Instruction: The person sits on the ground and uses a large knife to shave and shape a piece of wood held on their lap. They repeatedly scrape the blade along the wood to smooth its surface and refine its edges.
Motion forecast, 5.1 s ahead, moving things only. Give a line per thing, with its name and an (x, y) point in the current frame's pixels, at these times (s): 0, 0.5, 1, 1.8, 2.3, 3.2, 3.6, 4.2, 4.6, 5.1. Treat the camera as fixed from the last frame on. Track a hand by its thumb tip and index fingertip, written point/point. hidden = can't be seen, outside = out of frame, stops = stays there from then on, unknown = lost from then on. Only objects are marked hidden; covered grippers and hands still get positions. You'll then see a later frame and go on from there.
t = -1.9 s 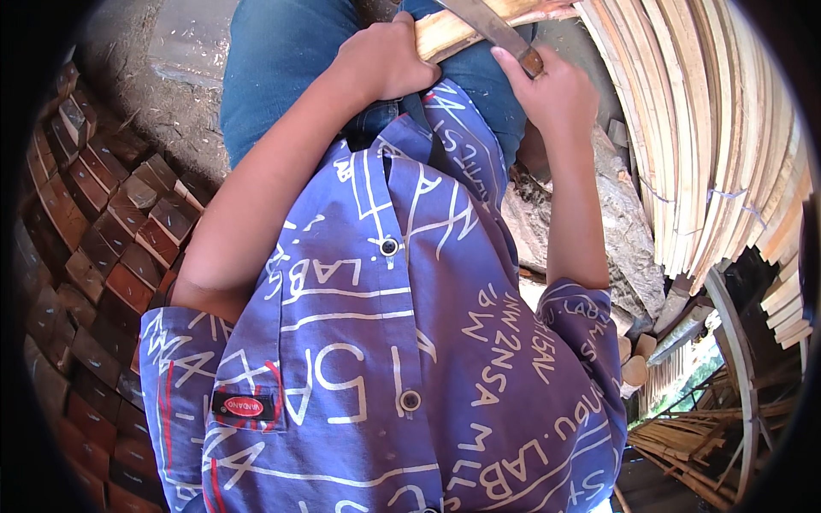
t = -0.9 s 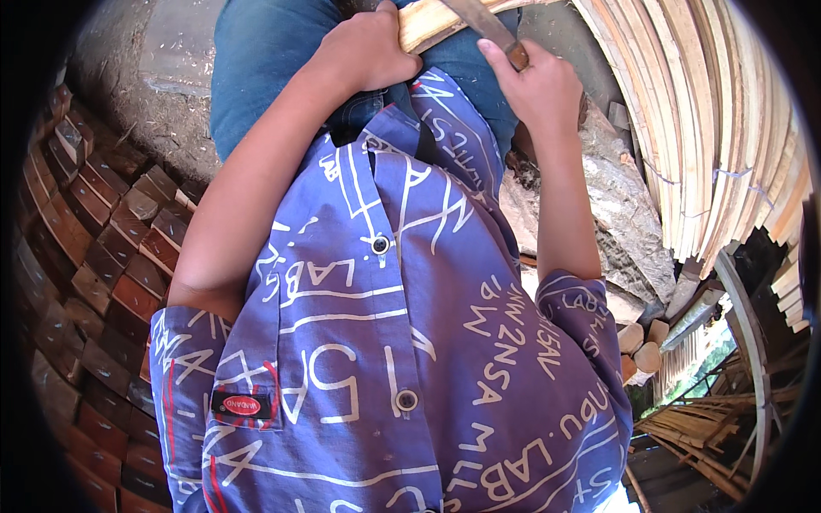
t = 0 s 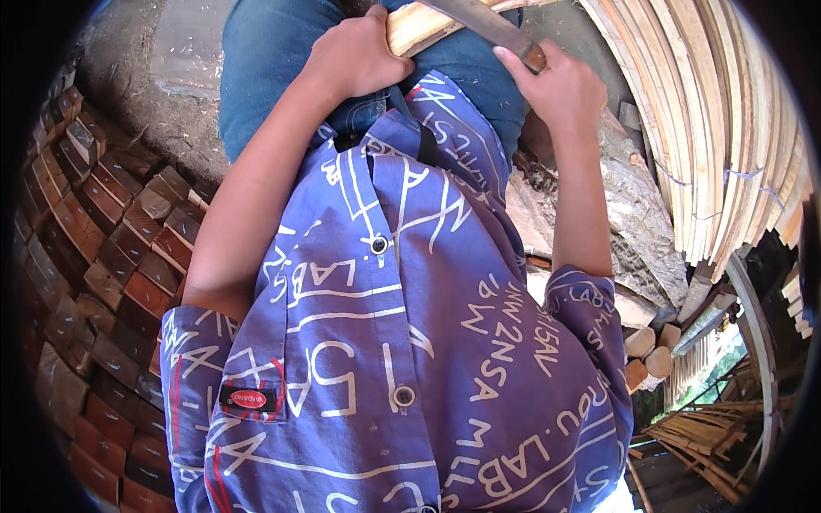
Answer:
machete with wooden handle: (477, 18) (471, 21) (471, 24) (521, 24) (469, 24) (509, 15) (520, 17) (551, 27) (509, 18) (501, 14)
pale wood piece with jagged tip: (430, 22) (420, 24) (422, 25) (435, 23) (389, 24) (438, 14) (445, 13) (464, 16) (430, 11) (442, 10)
left hand: (405, 58)/(379, 28) (400, 51)/(374, 15) (400, 51)/(371, 19) (392, 56)/(365, 25) (383, 56)/(374, 60) (410, 53)/(394, 54) (418, 51)/(403, 52) (423, 52)/(406, 53) (413, 45)/(401, 49) (415, 40)/(404, 42)
right hand: (501, 52)/(543, 63) (483, 51)/(527, 58) (483, 53)/(523, 54) (529, 54)/(566, 61) (465, 41)/(508, 50) (516, 49)/(560, 62) (523, 51)/(559, 64) (559, 62)/(589, 79) (501, 33)/(537, 47) (502, 33)/(535, 55)

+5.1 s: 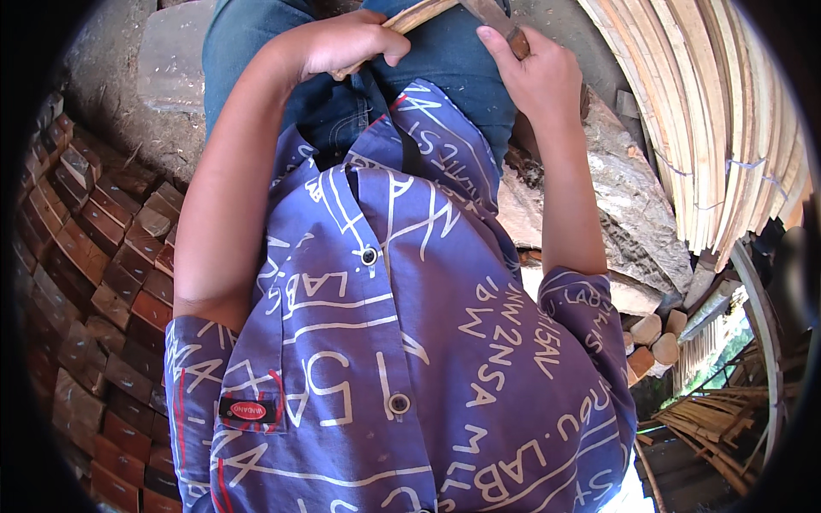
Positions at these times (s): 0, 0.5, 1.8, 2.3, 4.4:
machete with wooden handle: (485, 12) (522, 14) outside outside hidden
pale wood piece with jagged tip: (421, 13) (410, 13) (437, 2) outside outside
left hand: (394, 48)/(384, 50) (389, 40)/(373, 44) (398, 64)/(369, 40) (350, 29)/(310, 14) (376, 54)/outside
right hand: (487, 33)/(524, 52) (510, 36)/(544, 53) (485, 64)/(508, 79) (460, 77)/(486, 80) (437, 34)/(466, 41)

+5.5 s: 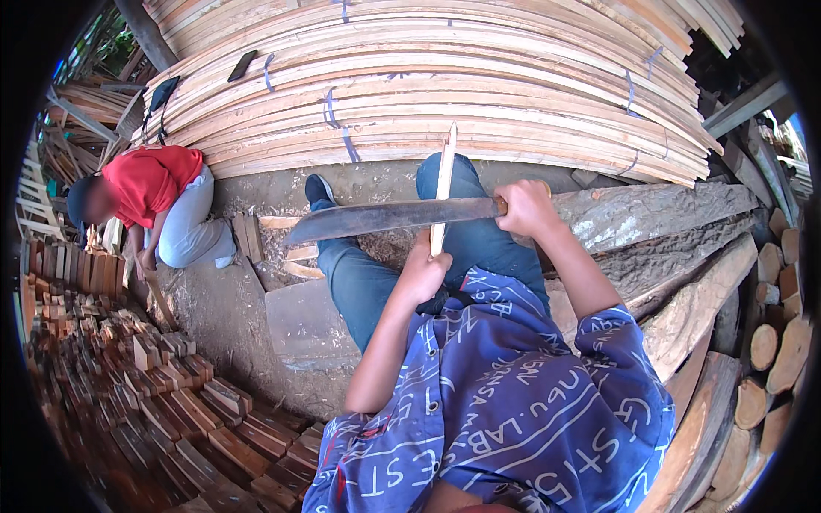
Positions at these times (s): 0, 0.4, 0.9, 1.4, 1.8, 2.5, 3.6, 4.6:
machete with wooden handle: (404, 214) (420, 191) (407, 231) (427, 185) (405, 167) (445, 179) (434, 166) (400, 183)
pale wood piece with jagged tip: (444, 190) (452, 209) (448, 211) (441, 223) (305, 263) (302, 277) (288, 251) (288, 251)
pale rough-edged wood slat: (303, 271) (303, 271) (303, 271) (303, 271) (303, 271) (303, 271) (308, 271) (288, 263)
left hand: (442, 258)/(441, 239) (444, 253)/(439, 240) (441, 257)/(443, 244) (434, 257)/(444, 240) (316, 265)/(320, 261) (296, 270)/(282, 284) (301, 268)/(286, 275) (294, 264)/(287, 269)
right hand: (501, 218)/(501, 207) (506, 201)/(509, 195) (486, 209)/(484, 201) (493, 223)/(507, 220) (463, 230)/(476, 223) (476, 215)/(484, 205) (452, 201)/(464, 201) (445, 210)/(459, 210)

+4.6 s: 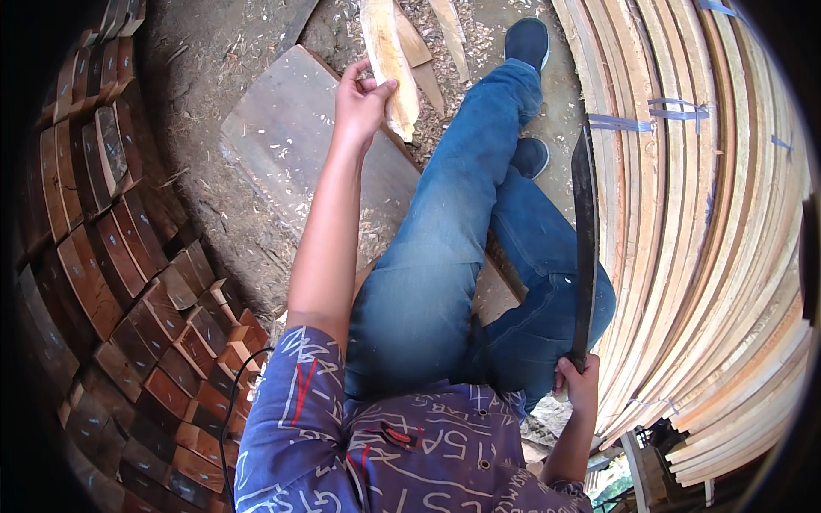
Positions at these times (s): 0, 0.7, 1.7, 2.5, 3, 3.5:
machete with wooden handle: (585, 250) (599, 282) (602, 292) (572, 324) (637, 371) (625, 400)
pale rough-edged wood slat: (389, 64) (370, 63) stops
flat tapered wood piece: (428, 85) (422, 93) (382, 164) (419, 378) (456, 375) (480, 367)
left hand: (394, 83)/(374, 63) (426, 83)/(415, 94) (410, 294)/(420, 235) (497, 455)/(515, 418) (521, 443)/(547, 399) (528, 438)/(542, 407)
right hand: (559, 358)/(559, 371) (573, 373)/(573, 373) (555, 369)/(553, 378) (525, 410)/(530, 413) (551, 419)/(549, 413) (536, 435)/(551, 421)

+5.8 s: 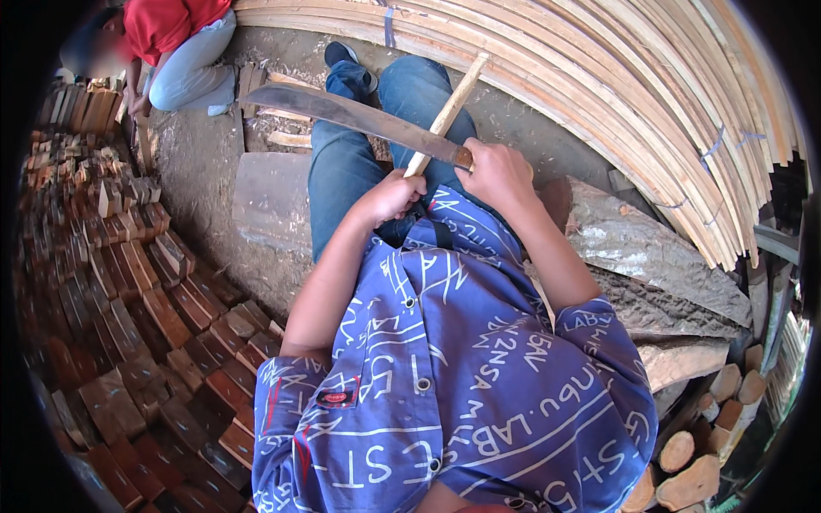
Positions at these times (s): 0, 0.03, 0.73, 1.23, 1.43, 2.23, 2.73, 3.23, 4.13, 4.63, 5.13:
machete with wooden handle: (366, 119) (365, 121) (494, 97) (423, 118) (447, 122) (561, 99) (477, 130) (527, 104) (455, 140) (472, 144) (471, 138)
flat tapered wood piece: (448, 113) (447, 113) (456, 123) (464, 133) (466, 134) (458, 137) (460, 138) (464, 139) (470, 139) (469, 137) (484, 142)
left hand: (423, 188)/(422, 187) (422, 188)/(421, 187) (428, 189)/(425, 191) (435, 190)/(414, 178) (433, 191)/(412, 176) (421, 189)/(405, 174) (422, 187)/(409, 171) (422, 186)/(409, 170) (427, 186)/(413, 166) (425, 185)/(412, 169) (437, 191)/(423, 171)
right hand: (463, 165)/(475, 156) (464, 162)/(475, 153) (500, 156)/(515, 165) (518, 159)/(522, 146) (503, 169)/(511, 159) (573, 147)/(580, 148) (491, 163)/(518, 172) (541, 135)/(566, 149) (493, 171)/(530, 168) (496, 183)/(526, 175) (495, 183)/(531, 181)

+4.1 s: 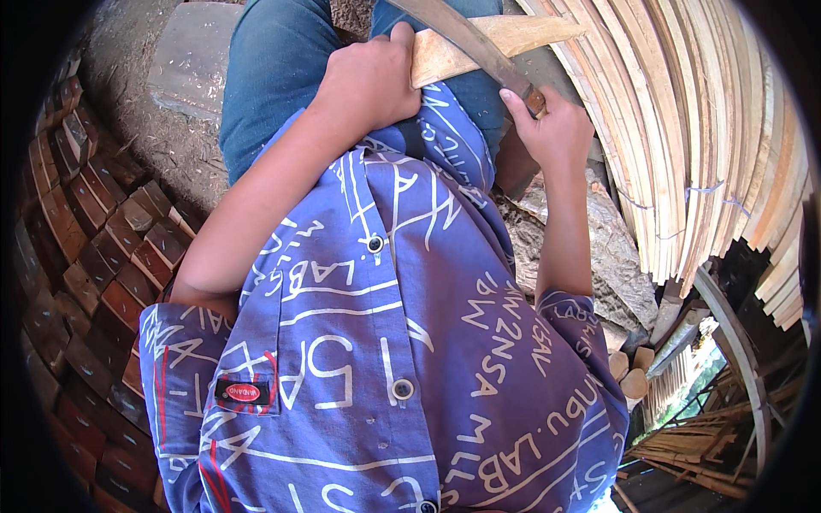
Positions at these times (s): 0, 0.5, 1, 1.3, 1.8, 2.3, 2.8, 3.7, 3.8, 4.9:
machete with wooden handle: (462, 36) (482, 49) (488, 43) (499, 63) (550, 70) (428, 32) (479, 38) (547, 31) (540, 35) (484, 34)
flat tapered wood piece: (488, 44) (487, 40) (507, 56) (522, 78) (465, 43) (435, 32) (423, 35) (422, 27) (422, 24) (408, 35)
left hand: (404, 77)/(395, 47) (401, 75)/(391, 49) (415, 88)/(406, 57) (424, 95)/(420, 62) (403, 79)/(386, 48) (393, 70)/(367, 43) (395, 65)/(368, 48) (381, 66)/(360, 47) (382, 66)/(362, 47) (384, 61)/(366, 44)
right hand: (497, 92)/(538, 107) (495, 107)/(529, 112) (498, 108)/(536, 122) (511, 135)/(549, 149) (541, 114)/(560, 134) (462, 79)/(480, 73) (469, 57)/(483, 59) (529, 58)/(537, 69) (524, 69)/(529, 82) (481, 36)/(487, 39)

